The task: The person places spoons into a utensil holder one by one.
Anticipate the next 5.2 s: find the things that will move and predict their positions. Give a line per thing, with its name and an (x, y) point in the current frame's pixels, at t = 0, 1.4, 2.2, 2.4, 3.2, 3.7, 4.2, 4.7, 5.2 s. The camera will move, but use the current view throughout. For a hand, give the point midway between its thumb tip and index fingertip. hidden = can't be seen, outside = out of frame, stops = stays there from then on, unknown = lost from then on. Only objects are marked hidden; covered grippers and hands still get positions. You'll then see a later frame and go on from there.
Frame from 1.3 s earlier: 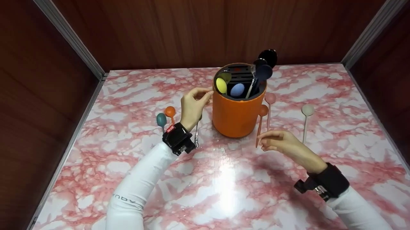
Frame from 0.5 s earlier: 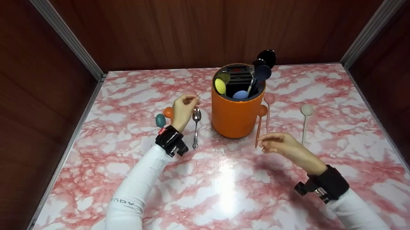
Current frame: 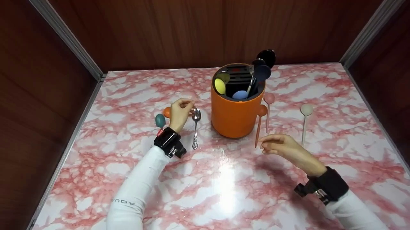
orange plastic spoon: (168, 113) (168, 113) (174, 125) (175, 125) (175, 127) (179, 127) (184, 127) (191, 126) (200, 128)
left hand: (197, 100) (179, 114) (175, 119) (176, 121) (178, 122) (182, 123) (189, 122) (195, 122) (204, 124)
right hand: (263, 141) (267, 145) (266, 145) (267, 145) (267, 147) (265, 147) (264, 147) (260, 147) (253, 146)

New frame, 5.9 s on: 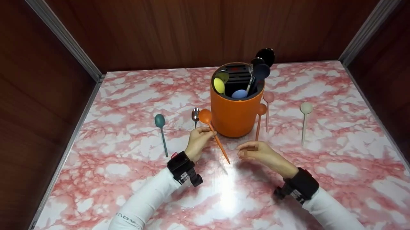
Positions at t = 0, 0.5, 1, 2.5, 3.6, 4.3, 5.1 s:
orange plastic spoon: (215, 135) (221, 137) (222, 137) (223, 117) (223, 87) (207, 63) (214, 67)
left hand: (217, 130) (223, 132) (224, 132) (225, 111) (225, 82) (210, 61) (217, 65)
right hand: (241, 149) (237, 154) (236, 156) (240, 135) (245, 113) (248, 121) (249, 125)

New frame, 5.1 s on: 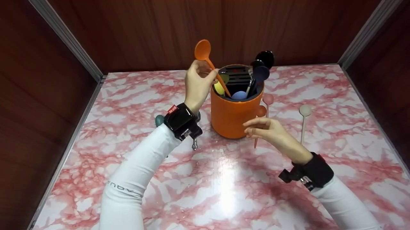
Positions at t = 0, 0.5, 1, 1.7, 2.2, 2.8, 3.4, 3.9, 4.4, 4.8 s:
orange plastic spoon: (214, 68) (216, 73) (217, 78) (229, 84) stops
teal plastic spoon: (159, 121) (159, 121) (159, 121) (159, 121) (159, 121) (159, 121) (159, 121) (159, 121) (159, 121) (162, 129)
left hand: (218, 66) (222, 75) (223, 81) (218, 93) (206, 103) (188, 108) (173, 113) (166, 119) (162, 122) (163, 123)
right hand: (248, 126) (248, 128) (249, 130) (250, 132) (251, 133) (252, 136) (254, 137) (257, 138) (259, 140) (260, 141)

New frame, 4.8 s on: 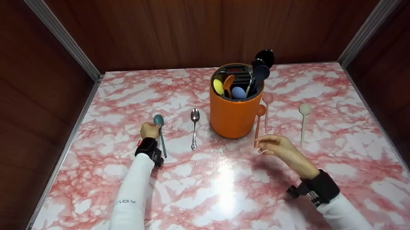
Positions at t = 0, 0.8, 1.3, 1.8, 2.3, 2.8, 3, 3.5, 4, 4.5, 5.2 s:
teal plastic spoon: (161, 134) (161, 133) (162, 133) (162, 135) (168, 135) (177, 134) (181, 134) (192, 135) (204, 138) (212, 140) (219, 142)
left hand: (161, 123) (162, 126) (164, 127) (165, 126) (170, 124) (179, 122) (183, 122) (193, 125) (202, 126) (210, 129) (216, 131)
right hand: (260, 140) (262, 141) (262, 141) (263, 143) (262, 143) (260, 144) (260, 144) (259, 144) (256, 145) (252, 147) (246, 150)

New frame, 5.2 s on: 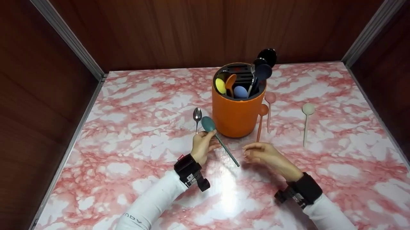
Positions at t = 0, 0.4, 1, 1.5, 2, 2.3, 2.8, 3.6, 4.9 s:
teal plastic spoon: (220, 140) (222, 139) (225, 137) (225, 133) (226, 126) (226, 120) (224, 108) (223, 89) (215, 68)
left hand: (218, 130) (221, 129) (224, 126) (224, 122) (225, 115) (225, 109) (224, 97) (223, 78) (215, 58)
right hand: (248, 149) (246, 150) (244, 151) (245, 149) (246, 144) (246, 139) (246, 129) (250, 120) (256, 130)

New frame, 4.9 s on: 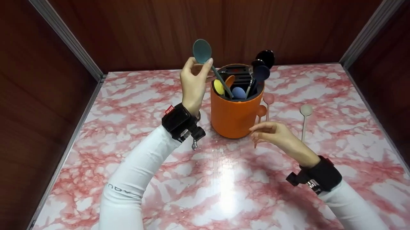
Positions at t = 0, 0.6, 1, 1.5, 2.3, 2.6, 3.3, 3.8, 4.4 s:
teal plastic spoon: (213, 69) (217, 74) (219, 80) (220, 82) (226, 89) stops
left hand: (213, 60) (219, 67) (222, 74) (225, 82) (216, 102) (212, 111) (216, 126) (218, 132) (222, 136)
right hand: (254, 130) (253, 132) (253, 133) (254, 133) (258, 135) (260, 135) (276, 132) (290, 126) (304, 118)

